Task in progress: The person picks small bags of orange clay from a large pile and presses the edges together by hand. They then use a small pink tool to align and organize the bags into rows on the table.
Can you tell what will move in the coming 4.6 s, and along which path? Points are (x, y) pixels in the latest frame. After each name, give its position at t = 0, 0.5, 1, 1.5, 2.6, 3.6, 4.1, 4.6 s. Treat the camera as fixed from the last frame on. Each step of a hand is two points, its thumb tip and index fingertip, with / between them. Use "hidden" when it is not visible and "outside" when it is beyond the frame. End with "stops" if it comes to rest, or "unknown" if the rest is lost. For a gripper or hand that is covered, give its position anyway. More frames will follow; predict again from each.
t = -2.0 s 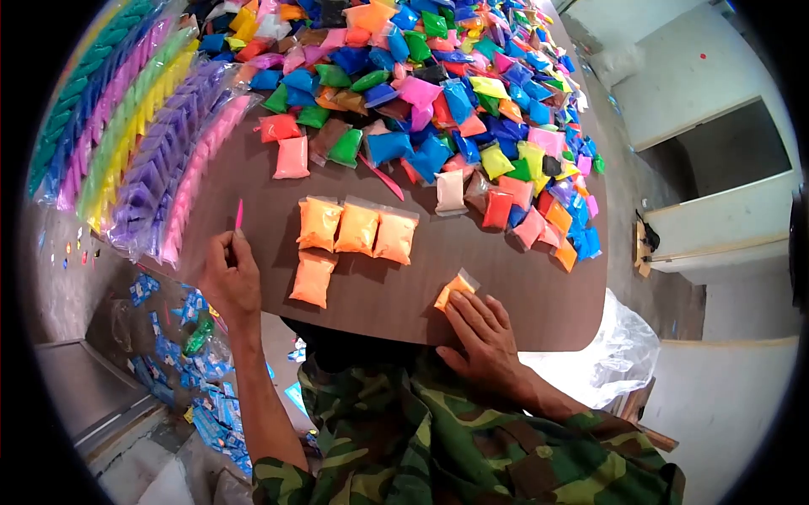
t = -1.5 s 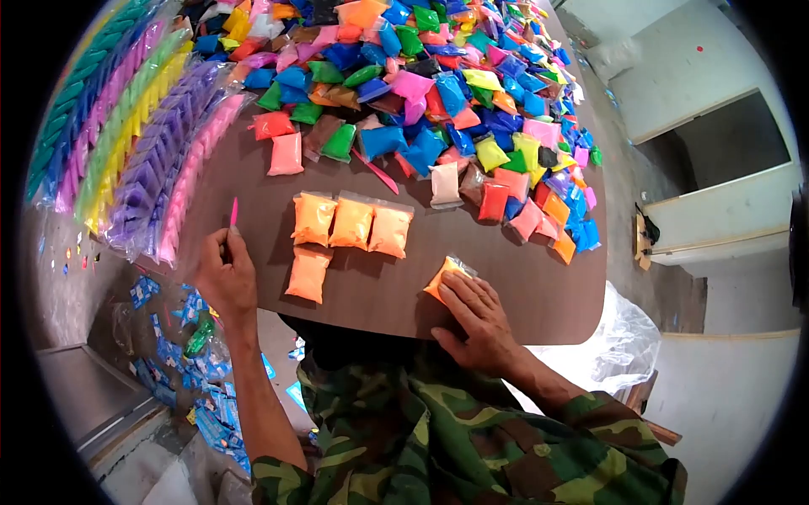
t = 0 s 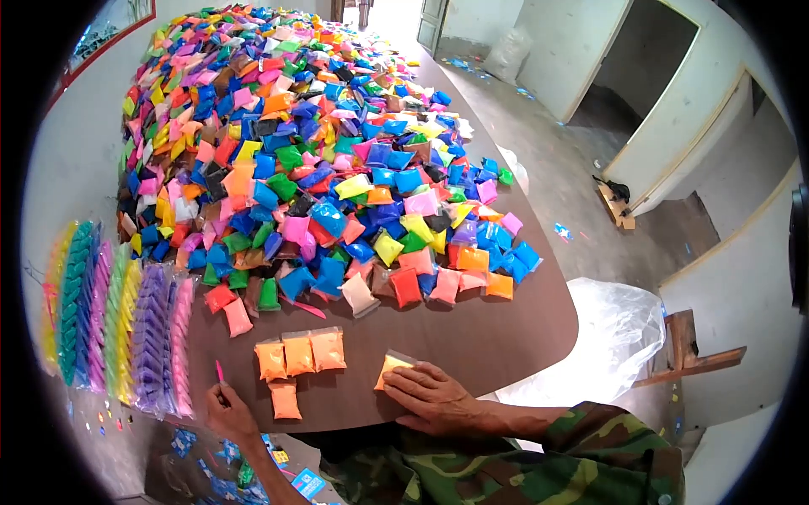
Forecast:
small pink plastic tool: (220, 372) (221, 372) (224, 372) (311, 397) (390, 378) (394, 375) (412, 369) (422, 383)
orange clay bag: (394, 371) (395, 372) (392, 369) (396, 366) (414, 383) stops
left hand: (221, 385)/(221, 387) (221, 383)/(221, 385) (225, 384)/(223, 388) (306, 415)/(307, 417) (385, 389)/(378, 390) (389, 386)/(385, 389) (405, 378)/(400, 378) (409, 393)/(405, 395)
right hand: (402, 418)/(387, 386) (407, 415)/(391, 385) (399, 399)/(389, 368) (402, 390)/(395, 371) (431, 405)/(424, 395) stops

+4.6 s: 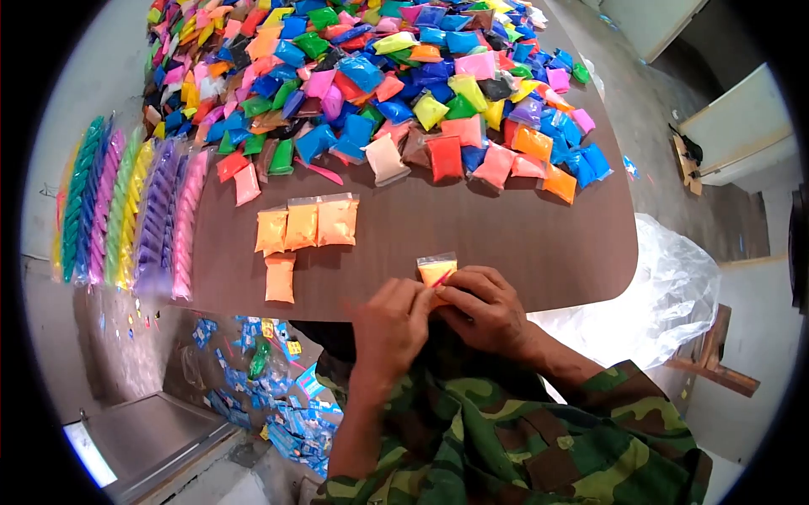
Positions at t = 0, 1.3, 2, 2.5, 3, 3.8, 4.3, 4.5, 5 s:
small pink plastic tool: (441, 280) (394, 288) (394, 290) (377, 299) (428, 290) (385, 285) (422, 270) (420, 269) (434, 282)
orange clay bag: (437, 274) (424, 284) (425, 285) (425, 281) (419, 285) (438, 276) stops
left hand: (423, 290)/(417, 293) (396, 308)/(389, 309) (398, 309)/(392, 312) (377, 316)/(370, 318) (415, 304)/(411, 306) (378, 304)/(373, 304) (416, 286)/(412, 280) (413, 286)/(409, 279) (422, 297)/(422, 289)
right hand: (444, 308)/(441, 292) (444, 290)/(440, 279) (444, 291)/(440, 280) (434, 328)/(423, 297) (444, 322)/(436, 311) (453, 285)/(458, 268) stops

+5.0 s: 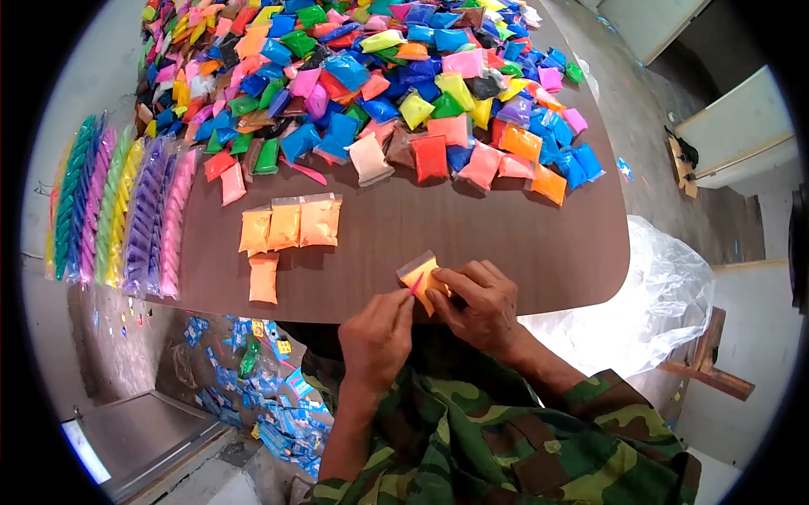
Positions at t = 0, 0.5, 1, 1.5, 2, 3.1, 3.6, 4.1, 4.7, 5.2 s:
small pink plastic tool: (416, 284) (405, 281) (399, 272) (422, 252) (415, 265) (400, 301) (383, 299) (304, 306) (212, 254) (206, 247)
orange clay bag: (423, 282) (423, 281) (423, 283) (425, 282) (425, 285) (415, 293) (412, 291) (414, 292) (330, 296) (289, 281)
left hand: (404, 300)/(403, 292) (394, 296)/(393, 289) (394, 290)/(393, 282) (409, 257)/(408, 251) (399, 275)/(398, 269) (394, 313)/(388, 313) (382, 315)/(377, 313) (305, 323)/(301, 324) (214, 266)/(212, 267) (211, 259)/(207, 259)
right hand: (436, 291)/(440, 274) (432, 291)/(441, 274) (438, 290)/(443, 279) (438, 290)/(442, 280) (437, 289)/(443, 281) (429, 289)/(442, 285) (427, 289)/(442, 285) (423, 294)/(434, 283) (352, 311)/(328, 297) (312, 285)/(283, 277)

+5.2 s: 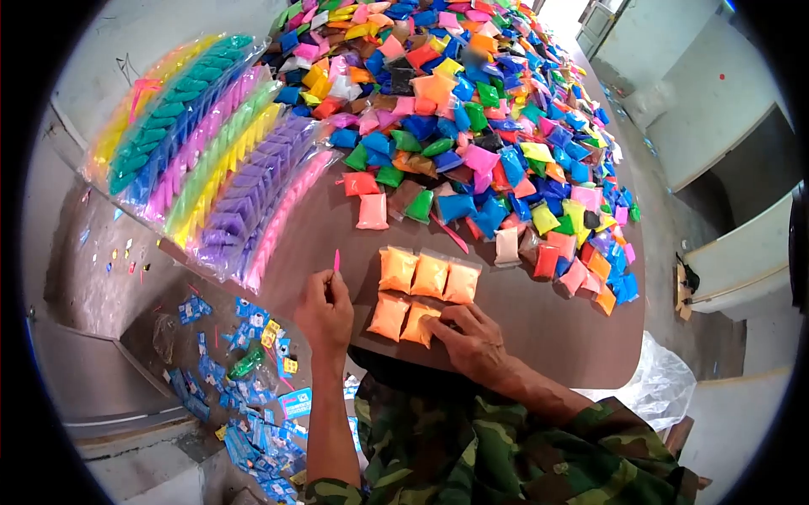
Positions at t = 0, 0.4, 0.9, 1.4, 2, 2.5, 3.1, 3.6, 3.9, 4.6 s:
bright pink clay bag: (480, 160) (480, 160) (480, 160) (476, 147) (539, 116) (515, 130) stops
pale salmon clay bag: hidden hidden hidden hidden (472, 142) (472, 142) (476, 143) (510, 154) (520, 159) hidden
right hand: (449, 334)/(430, 321) (443, 332)/(429, 317) (487, 249)/(484, 236) (483, 166)/(478, 140) (542, 129)/(541, 105) (506, 167)/(507, 160) (481, 150)/(488, 148) (522, 157)/(509, 158) (530, 163)/(515, 159) (434, 119)/(426, 98)

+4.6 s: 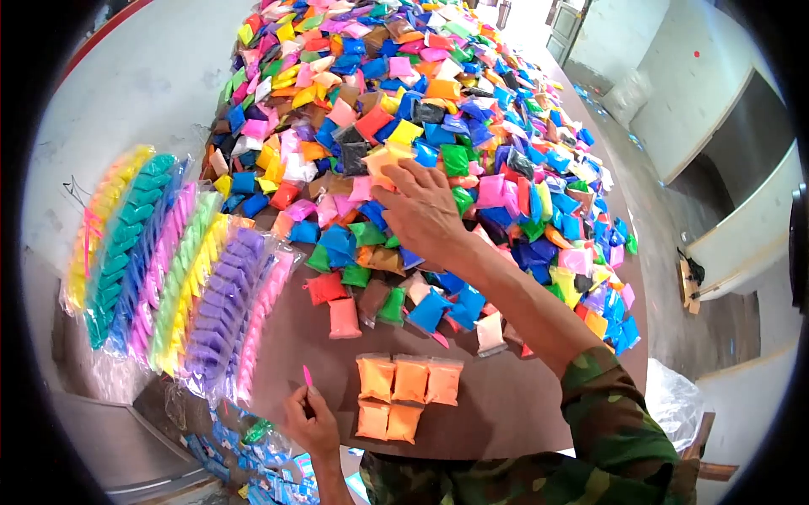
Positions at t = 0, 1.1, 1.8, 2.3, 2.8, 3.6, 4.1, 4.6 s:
orange clay bag: (387, 164) (491, 243) (486, 409) (480, 426) (482, 429) (484, 423) (484, 420) (492, 417)
right hand: (391, 211)/(378, 188) (513, 237)/(493, 240) (493, 420)/(492, 404) (479, 460)/(483, 428) (478, 465)/(483, 435) (475, 470)/(483, 435) (472, 468)/(479, 435) (484, 461)/(491, 429)

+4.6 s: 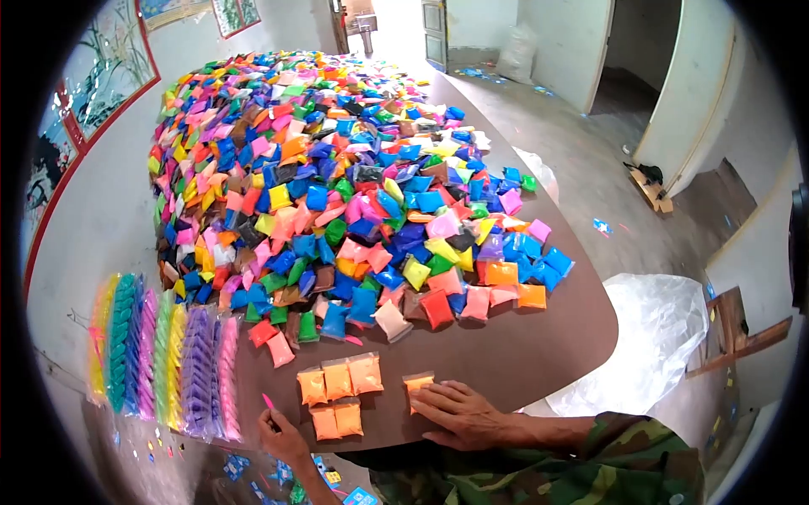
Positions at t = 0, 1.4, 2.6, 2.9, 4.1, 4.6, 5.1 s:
small pink plastic tool: (268, 403) (400, 405) (440, 383) (425, 376) (420, 391) (422, 397) (446, 383)
orange clay bag: (418, 391) (437, 384) (440, 381) (440, 383) (441, 383) (453, 370) (455, 377)
left hand: (272, 411)/(270, 411) (398, 416)/(396, 417) (435, 389)/(430, 393) (423, 385)/(419, 390) (420, 398)/(414, 405) (423, 407)/(419, 414) (448, 391)/(443, 396)
right hand: (428, 435)/(414, 402) (468, 403)/(448, 398) (463, 402)/(453, 396) (465, 401)/(456, 396) (465, 403)/(456, 396) (463, 374)/(457, 364) (465, 375)/(467, 370)

